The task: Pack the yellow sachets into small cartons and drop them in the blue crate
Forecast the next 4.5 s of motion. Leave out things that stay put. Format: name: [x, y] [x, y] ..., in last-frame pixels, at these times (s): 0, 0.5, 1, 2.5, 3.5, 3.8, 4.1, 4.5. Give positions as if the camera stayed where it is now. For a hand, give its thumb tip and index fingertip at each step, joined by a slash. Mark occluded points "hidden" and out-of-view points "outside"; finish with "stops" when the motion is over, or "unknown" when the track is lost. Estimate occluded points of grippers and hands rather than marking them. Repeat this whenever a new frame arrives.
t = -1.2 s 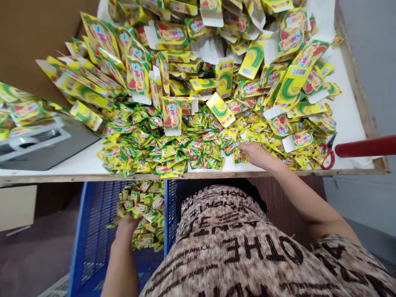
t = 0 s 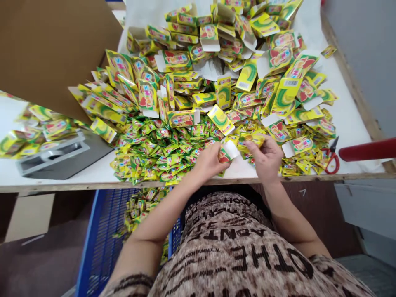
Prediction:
small yellow carton: [226, 153] [238, 161] [232, 165] [233, 168] [151, 220] hidden hidden hidden
small yellow carton: [221, 120] [221, 120] [221, 120] [221, 120] [221, 120] [221, 120] [220, 118] [217, 105]
bunch of yellow-green sachets: [252, 144] [243, 153] hidden hidden hidden hidden hidden hidden
left hand: [228, 161]/[221, 152] [244, 164]/[237, 158] [240, 166]/[237, 160] [234, 166]/[234, 163] [163, 210]/[160, 207] [110, 196]/[113, 188] [205, 135]/[214, 123] [217, 115]/[218, 108]
right hand: [249, 145]/[251, 140] [242, 158]/[240, 158] [236, 163]/[233, 161] [237, 166]/[239, 163] [253, 146]/[252, 136] [234, 142]/[230, 134] [233, 143]/[232, 135] [231, 148]/[226, 145]

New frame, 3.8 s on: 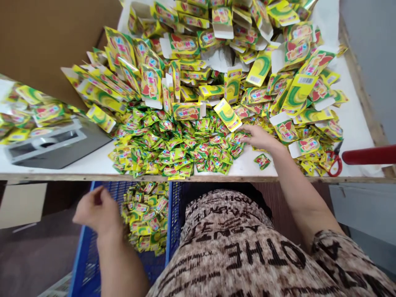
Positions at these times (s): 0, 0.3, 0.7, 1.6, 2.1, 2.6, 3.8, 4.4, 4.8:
small yellow carton: [228, 115] [227, 114] [224, 99] [240, 164] [241, 158] [236, 162] [239, 166] [228, 165] [229, 165]
bunch of yellow-green sachets: hidden hidden hidden [248, 152] [243, 145] hidden hidden hidden hidden
left hand: [109, 189]/[112, 181] [211, 131]/[222, 119] [226, 111]/[226, 102] [243, 163]/[238, 162] [239, 152]/[236, 158] [241, 159]/[242, 158] [237, 166]/[242, 160] [228, 160]/[228, 154] [231, 158]/[232, 154]
right hand: [240, 139]/[235, 131] [238, 140]/[237, 132] [237, 146]/[231, 142] [241, 155]/[240, 152] [245, 150]/[243, 138] [241, 157]/[238, 159] [242, 165]/[241, 162] [235, 158]/[231, 156] [234, 158]/[234, 156]

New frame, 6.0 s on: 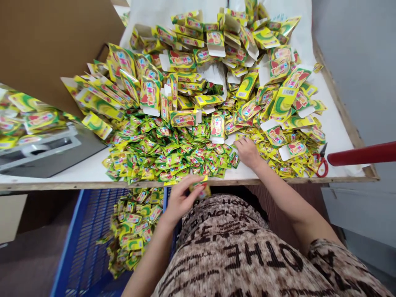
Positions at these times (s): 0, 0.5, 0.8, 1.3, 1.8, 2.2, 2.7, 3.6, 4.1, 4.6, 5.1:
small yellow carton: [217, 128] [217, 128] [218, 129] [228, 146] [232, 155] [234, 161] [236, 166] [239, 172] [238, 170] [237, 167] [237, 172]
bunch of yellow-green sachets: hidden [242, 141] [239, 143] [254, 134] [247, 140] [241, 154] hidden hidden hidden hidden hidden
left hand: [201, 188]/[203, 179] [98, 211]/[95, 198] [209, 136]/[227, 131] [229, 153]/[227, 140] [237, 160]/[232, 150] [238, 164]/[235, 156] [241, 167]/[239, 165] [239, 171]/[240, 165] [240, 168]/[238, 165] [239, 161]/[240, 158] [238, 174]/[242, 169]
right hand: [238, 149]/[233, 145] [242, 144]/[239, 137] [241, 147]/[240, 139] [246, 136]/[250, 129] [242, 143]/[244, 137] [239, 156]/[238, 155] [238, 159]/[237, 161] [251, 169]/[248, 164] [245, 167]/[238, 162] [243, 161]/[240, 159] [246, 178]/[240, 169]

